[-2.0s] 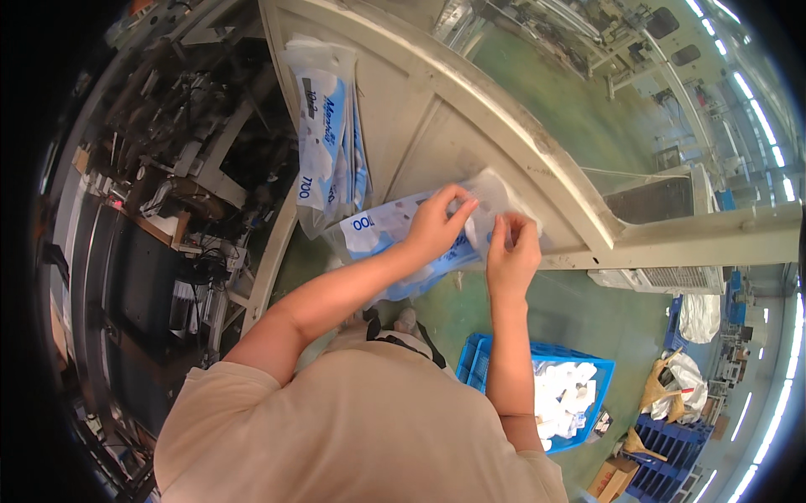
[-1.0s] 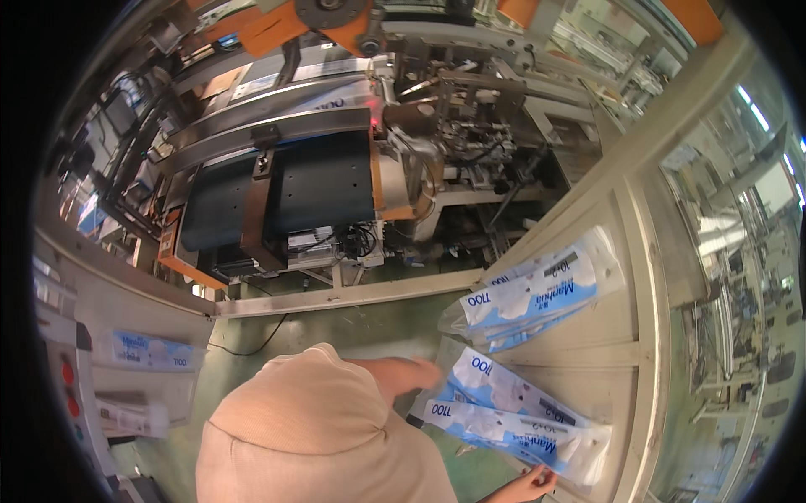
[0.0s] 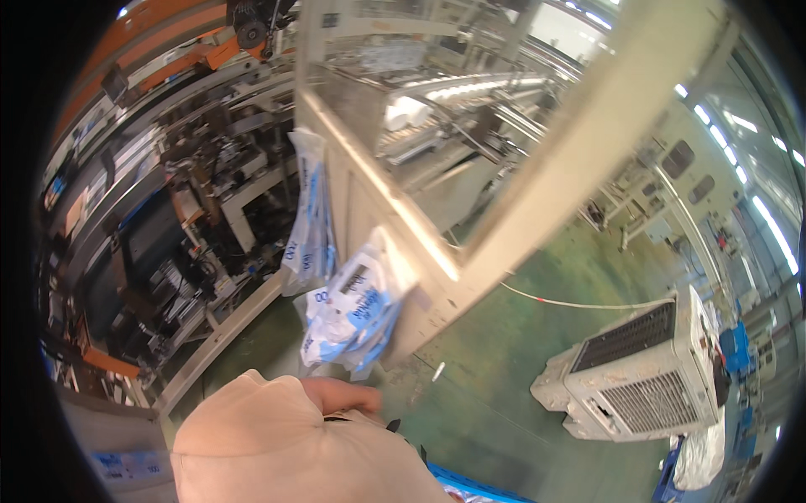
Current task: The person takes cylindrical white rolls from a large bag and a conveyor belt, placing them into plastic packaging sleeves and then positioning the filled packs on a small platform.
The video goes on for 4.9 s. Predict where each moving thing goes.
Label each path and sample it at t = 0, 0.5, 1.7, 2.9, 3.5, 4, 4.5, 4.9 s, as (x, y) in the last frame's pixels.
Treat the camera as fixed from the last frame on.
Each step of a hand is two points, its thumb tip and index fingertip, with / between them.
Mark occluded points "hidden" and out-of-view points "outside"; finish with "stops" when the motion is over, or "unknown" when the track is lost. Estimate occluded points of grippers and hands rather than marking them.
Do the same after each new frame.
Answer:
left hand: (372, 410)/(371, 407) (427, 413)/(424, 415) (519, 409)/(515, 405) (595, 452)/(593, 452) (618, 453)/(614, 452) (649, 408)/(647, 409) (659, 378)/(659, 380) (642, 376)/(644, 378)
right hand: (444, 476)/(443, 478) (478, 454)/(475, 456) outside outside (652, 465)/(649, 466) (663, 401)/(661, 402) (675, 368)/(673, 369) (676, 368)/(675, 370)

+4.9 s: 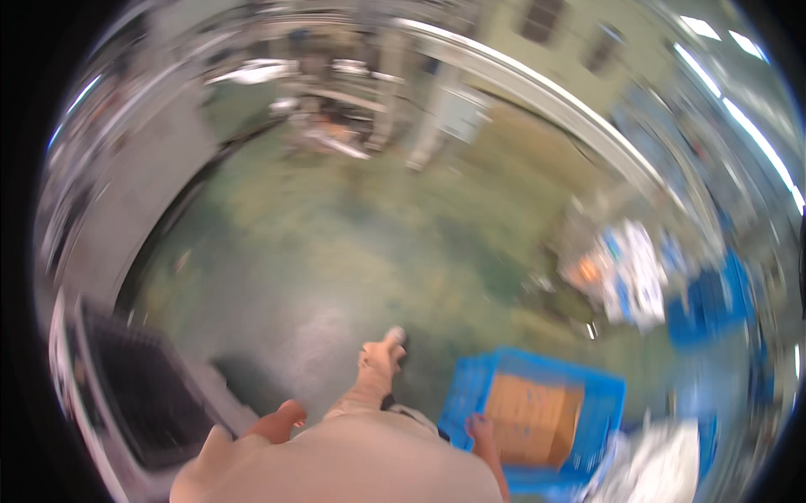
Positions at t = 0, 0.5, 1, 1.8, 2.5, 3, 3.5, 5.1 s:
white paper roll: hidden hidden (667, 282) (679, 297) (689, 310) (720, 325) (734, 319) (723, 261)
left hand: (301, 419)/(300, 422) (400, 260)/(398, 260) (536, 237)/(532, 239) (662, 296)/(665, 279) (684, 309)/(678, 297) (719, 322)/(715, 314) (732, 313)/(728, 308) unknown
right hand: (472, 417)/(470, 419) (463, 436)/(458, 436) (570, 376)/(570, 378) (625, 395)/(622, 399) (695, 319)/(689, 318) (719, 334)/(715, 330) (735, 326)/(733, 324) (726, 264)/(721, 263)

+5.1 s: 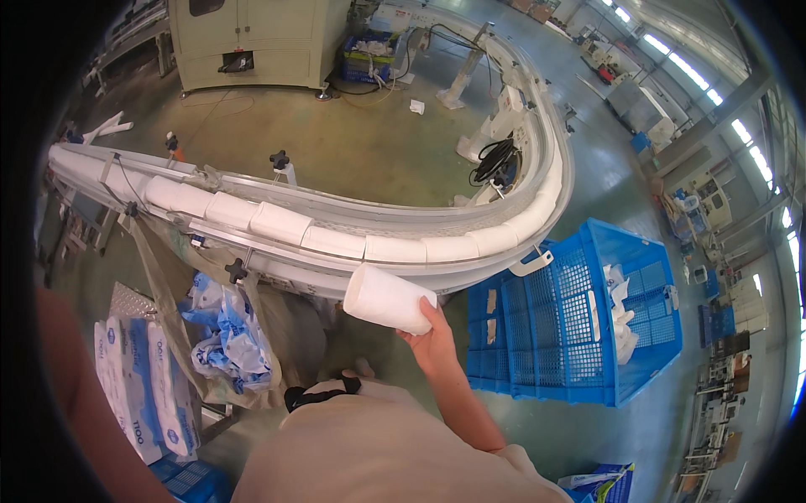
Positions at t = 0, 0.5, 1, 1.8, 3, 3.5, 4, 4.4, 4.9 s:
white paper roll: (389, 299) (352, 291) (319, 216) hidden hidden hidden (298, 219) (300, 223) (329, 208)
right hand: (427, 303)/(417, 294) (389, 281)/(378, 269) (357, 209)/(352, 199) (350, 194)/(337, 191) (343, 186)/(325, 184) (338, 201)/(334, 186) (330, 211)/(321, 203) (332, 215)/(328, 203) (363, 208)/(353, 207)

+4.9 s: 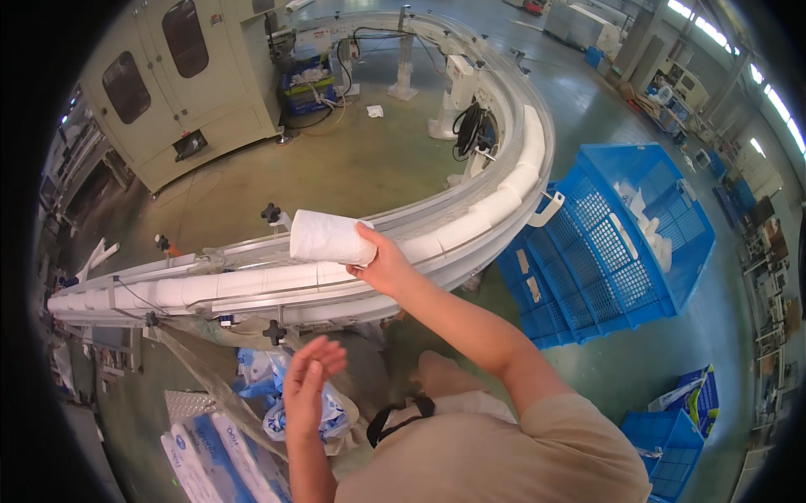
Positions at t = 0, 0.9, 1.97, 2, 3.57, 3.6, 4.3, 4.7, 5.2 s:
white paper roll: (331, 239) (551, 103) hidden hidden hidden hidden hidden hidden hidden
left hand: (314, 365)/(321, 343) (419, 233)/(398, 210) (460, 318)/(453, 308) (448, 350)/(441, 341) outside outside outside outside outside
right hand: (363, 225)/(354, 228) (556, 96)/(571, 95) (471, 74)/(449, 75) (454, 97)/(428, 96) (183, 411)/(174, 394) (179, 414)/(170, 397) outside outside outside

